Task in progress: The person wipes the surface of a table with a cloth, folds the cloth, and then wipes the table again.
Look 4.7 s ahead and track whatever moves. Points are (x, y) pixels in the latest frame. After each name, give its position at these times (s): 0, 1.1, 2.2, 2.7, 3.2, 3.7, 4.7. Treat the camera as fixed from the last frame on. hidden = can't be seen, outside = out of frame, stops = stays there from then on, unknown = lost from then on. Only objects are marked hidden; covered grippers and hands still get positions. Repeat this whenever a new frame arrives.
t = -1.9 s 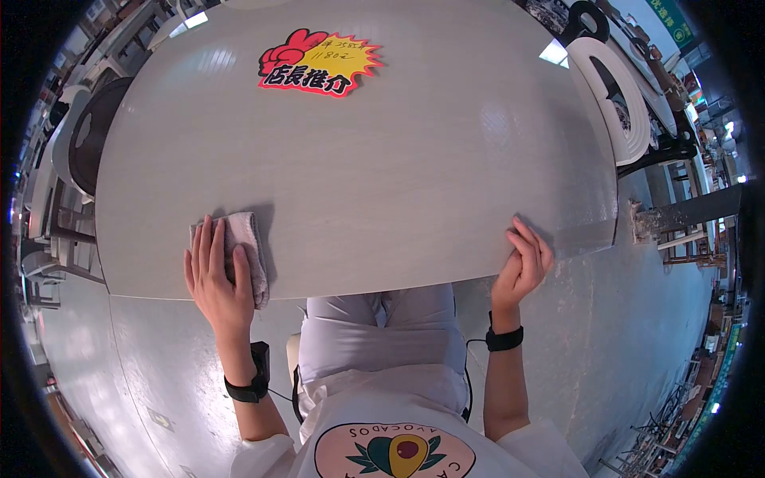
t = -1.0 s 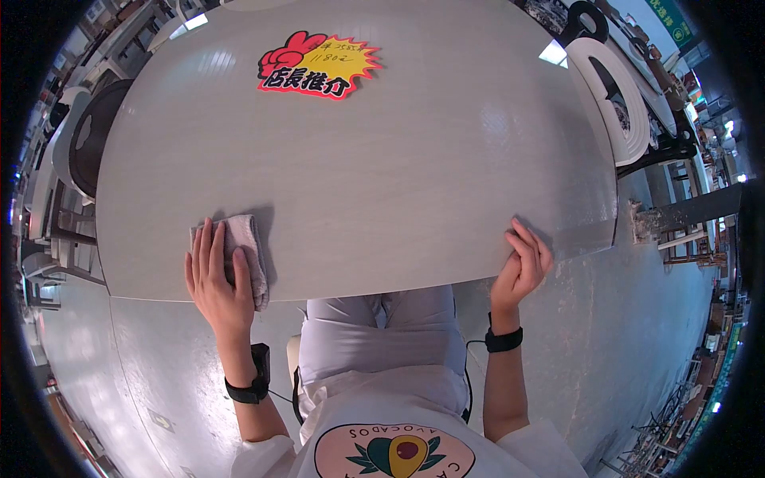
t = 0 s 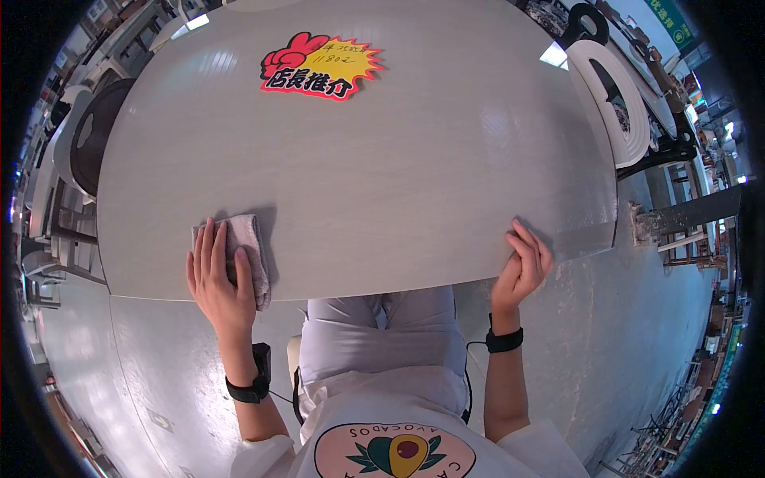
folded pale gray cloth: hidden hidden (335, 252) (408, 260) (316, 263) (327, 266) (329, 266)

